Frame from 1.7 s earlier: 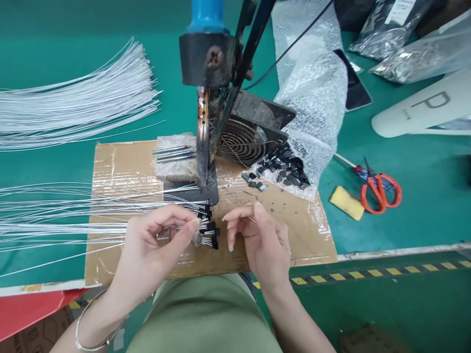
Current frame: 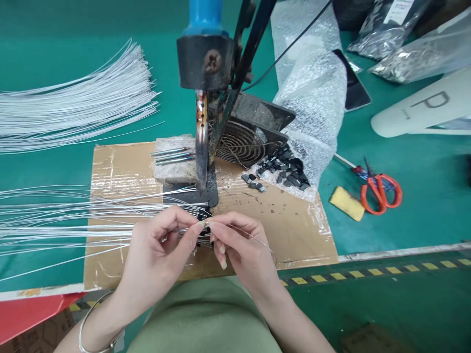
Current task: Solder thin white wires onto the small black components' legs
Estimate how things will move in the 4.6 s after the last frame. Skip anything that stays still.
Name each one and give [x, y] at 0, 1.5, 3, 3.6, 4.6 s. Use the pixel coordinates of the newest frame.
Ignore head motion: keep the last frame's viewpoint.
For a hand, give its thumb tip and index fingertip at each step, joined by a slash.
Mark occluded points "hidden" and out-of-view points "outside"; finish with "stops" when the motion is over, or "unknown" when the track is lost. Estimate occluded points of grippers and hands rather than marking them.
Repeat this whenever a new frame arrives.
thin silver solder wire: [254, 238] [253, 239] [253, 237] [256, 233] [267, 228]
left hand: [201, 226]/[202, 235] [199, 225]/[202, 233] [198, 224]/[199, 229] [198, 225]/[200, 229] [197, 220]/[199, 224]
right hand: [210, 225]/[207, 227] [214, 222]/[210, 224] [211, 221]/[209, 222] [213, 223]/[211, 227] [236, 209]/[228, 207]

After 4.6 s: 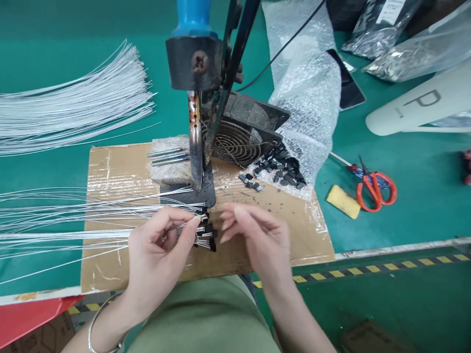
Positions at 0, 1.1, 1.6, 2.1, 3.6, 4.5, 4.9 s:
thin silver solder wire: [263, 227] [289, 233] [253, 237] [251, 236] [254, 229] stops
small bunch of white wires: [88, 235] [88, 233] [92, 231] [94, 230] [90, 200] [87, 200] [85, 200]
small black component: hidden [241, 204] [206, 216] [205, 215] [202, 194] stops
left hand: [194, 220]/[196, 224] [193, 219]/[193, 224] [200, 225]/[202, 232] [202, 224]/[202, 231] [192, 197]/[188, 204] [192, 197]/[190, 200] [191, 197]/[190, 200]
right hand: [233, 209]/[225, 207] [242, 207]/[244, 204] [210, 221]/[205, 214] [209, 221]/[204, 217] [215, 207]/[225, 220] stops

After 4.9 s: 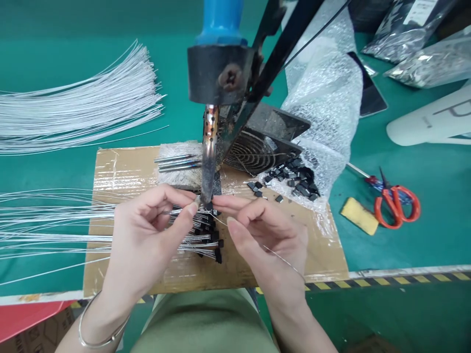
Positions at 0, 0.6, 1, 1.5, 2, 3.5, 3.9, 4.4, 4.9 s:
thin silver solder wire: [268, 249] [267, 250] [266, 256] [267, 257] [266, 259] [263, 263] [261, 264] [259, 265] [258, 266]
right hand: [224, 219]/[235, 236] [224, 219]/[234, 237] [222, 223]/[235, 239] [222, 224]/[234, 240] [221, 222]/[233, 239] [220, 223]/[228, 240] [219, 226]/[224, 241] stops

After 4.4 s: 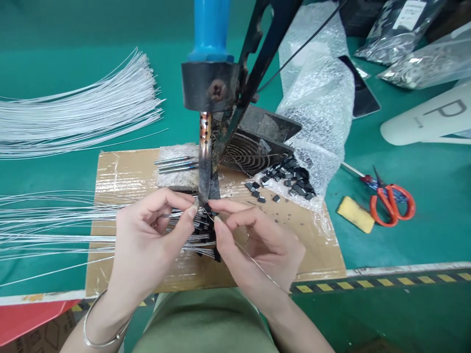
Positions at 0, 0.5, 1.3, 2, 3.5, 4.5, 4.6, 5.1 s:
thin silver solder wire: [255, 261] [254, 262] [252, 261] [252, 261] [326, 236] [319, 258] [310, 262] [302, 268]
small bunch of white wires: hidden hidden hidden hidden hidden outside outside [50, 189]
left hand: [197, 212]/[194, 215] [197, 212]/[195, 216] [198, 210]/[196, 216] [197, 212]/[197, 218] [109, 136]/[116, 145] [57, 213]/[54, 216] [67, 199]/[66, 203] [133, 169]/[137, 166]
right hand: [217, 224]/[220, 238] [216, 223]/[219, 237] [216, 223]/[217, 235] [214, 223]/[215, 234] [294, 198]/[299, 208] [302, 217]/[282, 223] [289, 222]/[271, 226] [268, 227]/[265, 234]

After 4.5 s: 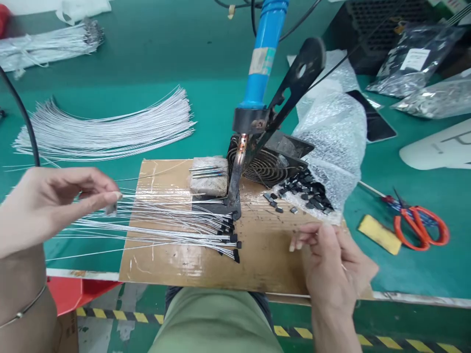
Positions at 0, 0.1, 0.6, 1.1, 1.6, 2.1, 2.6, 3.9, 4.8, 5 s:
thin silver solder wire: [339, 263] [329, 265] [321, 269] [322, 272] [274, 282] [272, 276] [292, 247] [276, 247] stops
small bunch of white wires: [52, 164] [53, 171] [111, 182] [41, 178] [127, 207] [127, 216] [142, 222] [147, 219] stops
left hand: [124, 197]/[119, 199] [128, 188]/[124, 192] [170, 173]/[171, 171] [139, 177]/[138, 184] [202, 249]/[192, 266] [209, 255]/[213, 249] [224, 234]/[219, 243] [222, 234]/[217, 245] [218, 231]/[220, 239] [219, 231]/[220, 238]
right hand: [320, 223]/[301, 230] [308, 226]/[290, 232] [288, 230]/[284, 238] [287, 233]/[283, 240] [225, 263]/[232, 273] [231, 254]/[234, 265] [272, 221]/[255, 234] [235, 233]/[231, 237] [235, 229]/[230, 232] [235, 229]/[230, 231]

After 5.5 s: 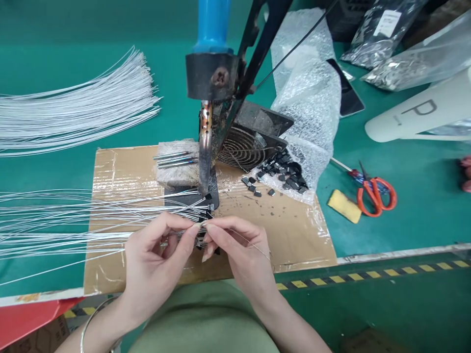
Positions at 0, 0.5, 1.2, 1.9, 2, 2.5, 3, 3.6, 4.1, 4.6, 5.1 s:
thin silver solder wire: [250, 243] [249, 242] [258, 239] [256, 241] [256, 241] [322, 228] [317, 235] [290, 232] [261, 238] stops
small black component: [271, 192] [271, 192] [271, 192] [271, 192] [271, 192] [272, 191] [268, 200] [249, 206] [213, 217] stops
left hand: [193, 229]/[196, 235] [194, 228]/[196, 235] [195, 233]/[197, 239] [195, 230]/[195, 234] [196, 229]/[195, 234] [195, 225]/[195, 227] [195, 227]/[194, 228] [193, 224]/[191, 226] [191, 225]/[191, 228] [193, 227]/[193, 229] [194, 224]/[197, 230]
right hand: [208, 228]/[205, 227] [209, 230]/[207, 230] [210, 231]/[209, 235] [213, 227]/[209, 226] [212, 228]/[208, 226] [276, 194]/[274, 189] [269, 202]/[273, 202] [249, 207]/[248, 206] [217, 217]/[215, 215] stops

